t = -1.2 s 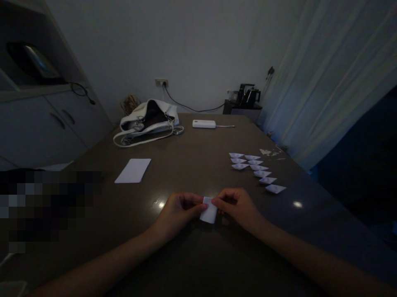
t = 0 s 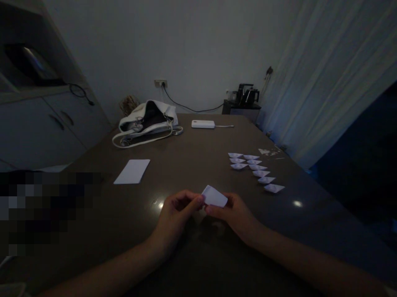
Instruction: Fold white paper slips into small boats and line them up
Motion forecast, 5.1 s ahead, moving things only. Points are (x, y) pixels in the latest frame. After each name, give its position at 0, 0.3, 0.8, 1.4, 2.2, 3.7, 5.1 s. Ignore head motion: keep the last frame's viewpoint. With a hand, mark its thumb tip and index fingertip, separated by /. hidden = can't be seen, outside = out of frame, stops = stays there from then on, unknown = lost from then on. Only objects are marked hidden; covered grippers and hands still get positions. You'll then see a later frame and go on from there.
white folded paper slip: (214, 197) (213, 193) (212, 196) (211, 200) (212, 198) (208, 203) (209, 223)
left hand: (205, 198)/(203, 204) (211, 203)/(206, 211) (203, 198)/(202, 199) (202, 198)/(198, 204) (202, 200)/(199, 204) (206, 199)/(199, 217) (210, 210)/(201, 227)
right hand: (205, 211)/(205, 202) (209, 200)/(209, 200) (206, 204)/(206, 203) (204, 207)/(203, 203) (206, 206)/(202, 200) (206, 214)/(209, 214) (208, 209)/(218, 224)

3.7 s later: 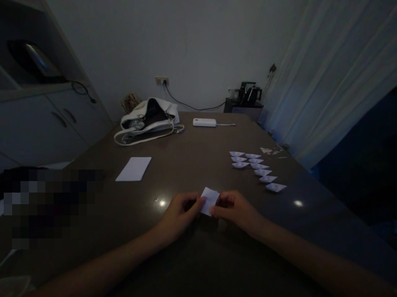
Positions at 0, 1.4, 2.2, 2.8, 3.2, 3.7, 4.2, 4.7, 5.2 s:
white folded paper slip: (209, 200) (210, 221) (216, 216) (213, 196) (210, 189) (207, 188) (206, 188) (206, 191) (205, 192)
left hand: (207, 197)/(200, 215) (211, 208)/(202, 225) (212, 208)/(200, 223) (208, 194)/(203, 207) (204, 186)/(200, 193) (201, 185)/(200, 190) (206, 191)/(207, 182) (209, 201)/(206, 185) (208, 202)/(206, 185)
right hand: (207, 212)/(211, 211) (210, 207)/(219, 222) (217, 197)/(230, 212) (219, 183)/(223, 197) (209, 185)/(214, 191) (209, 183)/(208, 180) (206, 189)/(207, 187) (204, 192)/(206, 190) (204, 191)/(206, 190)

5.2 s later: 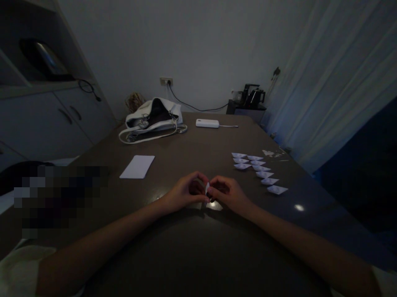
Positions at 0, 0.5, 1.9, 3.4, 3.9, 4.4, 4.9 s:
white folded paper slip: (207, 191) (208, 190) (209, 191) (208, 199) stops
left hand: (210, 201)/(208, 185) (210, 202)/(208, 185) (204, 183)/(205, 183) (202, 197)/(208, 199) (202, 200)/(208, 200) (204, 201)/(207, 202) (205, 201)/(207, 203)
right hand: (206, 190)/(208, 190) (207, 188)/(208, 189) (210, 186)/(209, 183) (215, 194)/(207, 194) stops

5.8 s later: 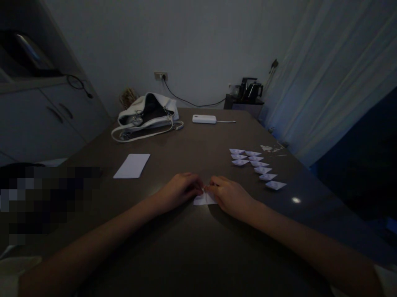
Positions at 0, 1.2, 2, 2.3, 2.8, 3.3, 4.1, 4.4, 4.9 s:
left hand: (200, 192)/(202, 190) (198, 205)/(206, 204) (199, 207)/(208, 208) (198, 206)/(207, 207) (197, 206)/(206, 208) (197, 207)/(205, 210) (199, 206)/(204, 209) (198, 206)/(203, 208) (203, 214)/(202, 208)
right hand: (214, 193)/(206, 193) (211, 190)/(218, 185) (210, 189)/(210, 188) (211, 195)/(208, 198) (212, 199)/(208, 201) (211, 198)/(207, 201) (211, 198)/(209, 202) (213, 197)/(211, 200) (228, 203)/(221, 201)

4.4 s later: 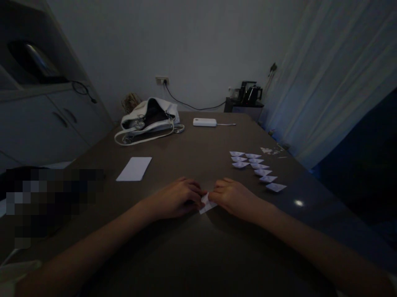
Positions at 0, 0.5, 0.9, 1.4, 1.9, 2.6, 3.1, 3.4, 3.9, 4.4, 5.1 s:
left hand: (199, 208)/(204, 211) (204, 216)/(203, 211) (205, 212)/(212, 206) (206, 207)/(207, 209) (203, 202)/(206, 204) (195, 203)/(200, 200) (198, 204)/(201, 199) (201, 204)/(202, 203) (202, 202)/(206, 201) (205, 207)/(207, 209) (203, 200)/(204, 201)
right hand: (214, 200)/(212, 203) (229, 205)/(222, 203) (218, 212)/(214, 203) (215, 206)/(216, 208) (213, 203)/(214, 204) (217, 201)/(215, 200) (223, 200)/(215, 198) (215, 210)/(213, 199) (217, 201)/(215, 202) (218, 206)/(214, 208) (218, 200)/(216, 202)

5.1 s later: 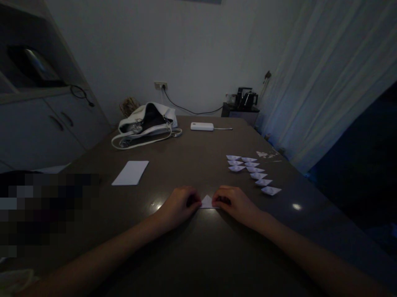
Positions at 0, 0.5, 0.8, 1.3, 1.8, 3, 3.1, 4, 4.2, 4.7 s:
white folded paper slip: (207, 203) (208, 202) (208, 203) (209, 203) (212, 204) (209, 204) (209, 205) (214, 203) (214, 202) (216, 208)
left hand: (199, 204)/(200, 205) (203, 210)/(202, 213) (192, 210)/(193, 215) (202, 207)/(202, 207) (210, 206)/(212, 208) (212, 206)/(209, 201) (213, 207)/(209, 202) (210, 205)/(212, 197) (209, 206)/(212, 197) (210, 209)/(213, 204)
right hand: (214, 203)/(213, 206) (215, 209)/(211, 213) (233, 204)/(222, 212) (218, 212)/(215, 207) (212, 202)/(213, 203) (209, 203)/(211, 202) (208, 204)/(211, 202) (211, 203)/(216, 193) (212, 202)/(214, 189) (214, 207)/(217, 192)

